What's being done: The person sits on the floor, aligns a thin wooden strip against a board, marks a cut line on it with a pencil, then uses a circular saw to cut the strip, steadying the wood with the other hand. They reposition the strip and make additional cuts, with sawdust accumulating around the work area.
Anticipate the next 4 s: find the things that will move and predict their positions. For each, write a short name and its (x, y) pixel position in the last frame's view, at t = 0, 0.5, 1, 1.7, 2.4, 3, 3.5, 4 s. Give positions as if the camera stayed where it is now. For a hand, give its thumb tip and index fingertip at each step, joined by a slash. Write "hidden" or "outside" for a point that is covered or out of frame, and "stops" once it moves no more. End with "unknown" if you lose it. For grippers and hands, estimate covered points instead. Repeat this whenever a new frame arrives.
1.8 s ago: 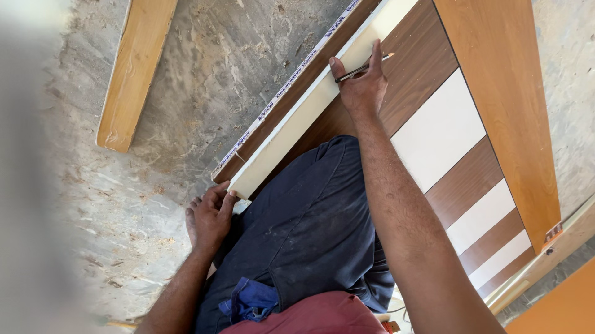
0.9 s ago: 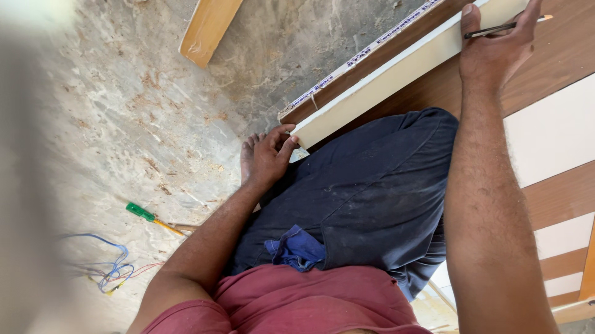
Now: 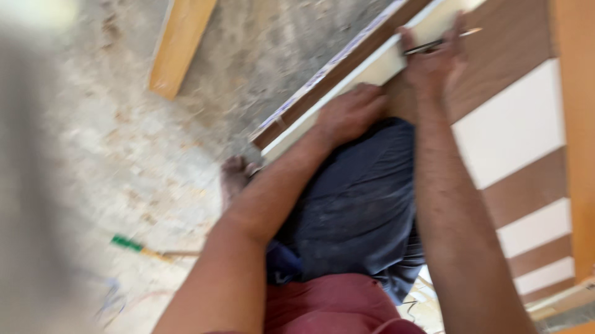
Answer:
cream wooden strip: (374, 72) (390, 68) (401, 65) (410, 64) (405, 67) (403, 68) (465, 12) (430, 37)
black pencil: (440, 42) (322, 132) (280, 118) (298, 140) (466, 1) (290, 138) (390, 67) outside
left hand: (382, 113)/(388, 102) (380, 105)/(382, 72) (382, 119)/(390, 96) (384, 118)/(391, 105) (380, 119)/(389, 107) (397, 131)/(398, 94) (373, 121)/(378, 114) (366, 115)/(374, 106)
right hand: (402, 34)/(468, 11) (316, 133)/(312, 125) (262, 134)/(275, 131) (295, 147)/(292, 141) (458, 8)/(467, 1) (281, 148)/(286, 141) (380, 76)/(382, 66) outside

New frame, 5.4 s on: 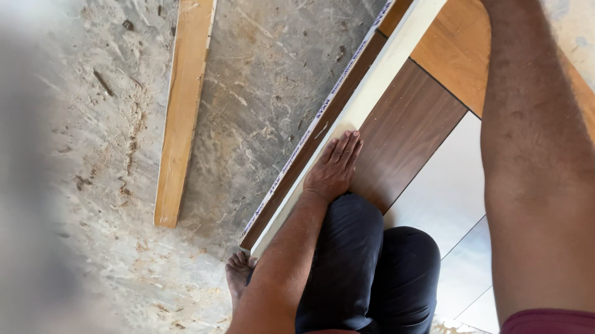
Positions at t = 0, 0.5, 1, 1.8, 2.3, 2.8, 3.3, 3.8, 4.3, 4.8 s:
cream wooden strip: (367, 95) (362, 103) (360, 107) (359, 100) (363, 93) (360, 100) (359, 97) (374, 86) (371, 86) (370, 89)
black pencil: hidden hidden hidden hidden hidden hidden (405, 158) (429, 49) stops
left hand: (354, 166)/(359, 139) (354, 165)/(358, 138) (352, 164)/(356, 137) (349, 170)/(350, 147) (350, 167)/(351, 138) (349, 168)/(352, 140) (324, 173)/(327, 144) (351, 145)/(355, 106) (345, 142)/(354, 105) (346, 142)/(354, 105)

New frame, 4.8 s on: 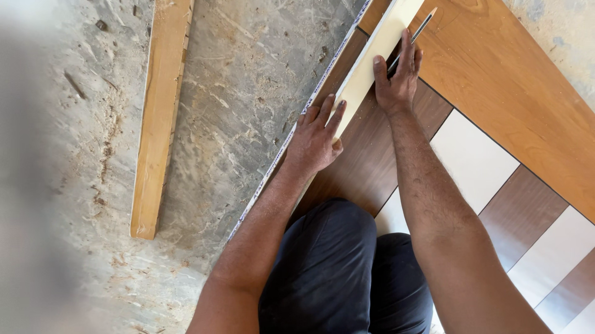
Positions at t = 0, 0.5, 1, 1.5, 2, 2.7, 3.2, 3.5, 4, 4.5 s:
cream wooden strip: (357, 85) (354, 88) (357, 81) (357, 83) (356, 84) (373, 61) (369, 68) (378, 60) (388, 53) (397, 49)
black pencil: (412, 40) (412, 39) (412, 38) (412, 38) (411, 39) (437, 33) outside hidden hidden hidden
left hand: (335, 142)/(342, 102) (335, 142)/(341, 101) (334, 142)/(340, 101) (333, 142)/(340, 101) (333, 141)/(339, 101) (350, 130)/(349, 95) (345, 135)/(343, 100) stops
right hand: (373, 48)/(406, 18) (371, 50)/(406, 17) (371, 49)/(406, 17) (369, 49)/(406, 15) (368, 50)/(406, 18) (400, 28)/outside outside outside outside outside

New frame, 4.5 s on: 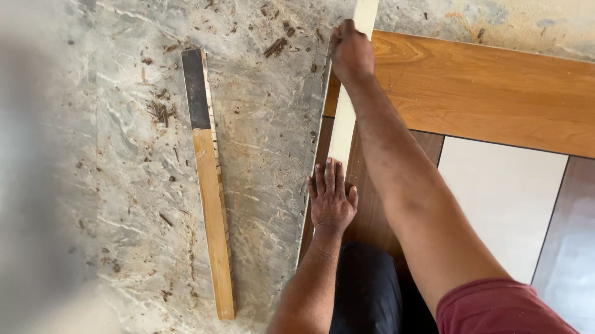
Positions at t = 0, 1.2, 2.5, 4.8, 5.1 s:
cream wooden strip: (343, 130) (157, 249) (145, 274) stops
left hand: (353, 188)/(338, 162) (198, 275)/(186, 262) outside outside outside
right hand: (328, 17)/(339, 18) outside/(487, 315) outside unknown

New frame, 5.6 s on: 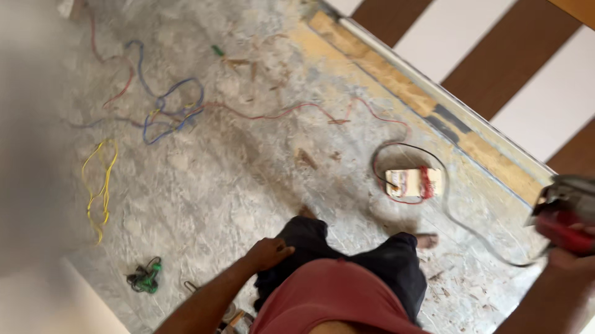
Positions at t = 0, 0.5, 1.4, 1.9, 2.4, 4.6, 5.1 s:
red circular saw: (565, 215) (406, 56) outside outside outside outside outside
left hand: (294, 250)/(282, 252) (234, 181)/(234, 189) (193, 36)/(196, 44) (249, 8)/(253, 9) outside unknown
right hand: (581, 229)/(577, 221) (421, 58)/(430, 51) outside outside outside outside outside

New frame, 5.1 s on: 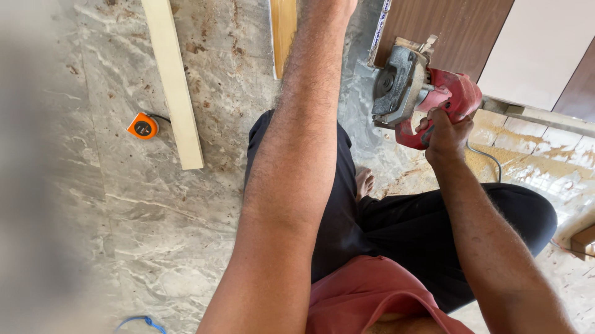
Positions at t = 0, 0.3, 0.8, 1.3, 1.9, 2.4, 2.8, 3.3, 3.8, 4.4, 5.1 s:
red circular saw: (423, 95) (425, 89) (430, 85) (434, 75) (439, 59) (443, 48) (446, 43) (450, 34) (455, 22) (459, 12) outside
right hand: (434, 110)/(438, 104) (442, 105)/(444, 102) (446, 98)/(448, 96) (452, 89)/(452, 85) (456, 72)/(457, 69) (457, 62)/(459, 58) (463, 53)/(463, 52) (467, 41)/(469, 39) (470, 28)/(473, 26) (476, 23)/(478, 20) (486, 4)/(487, 3)

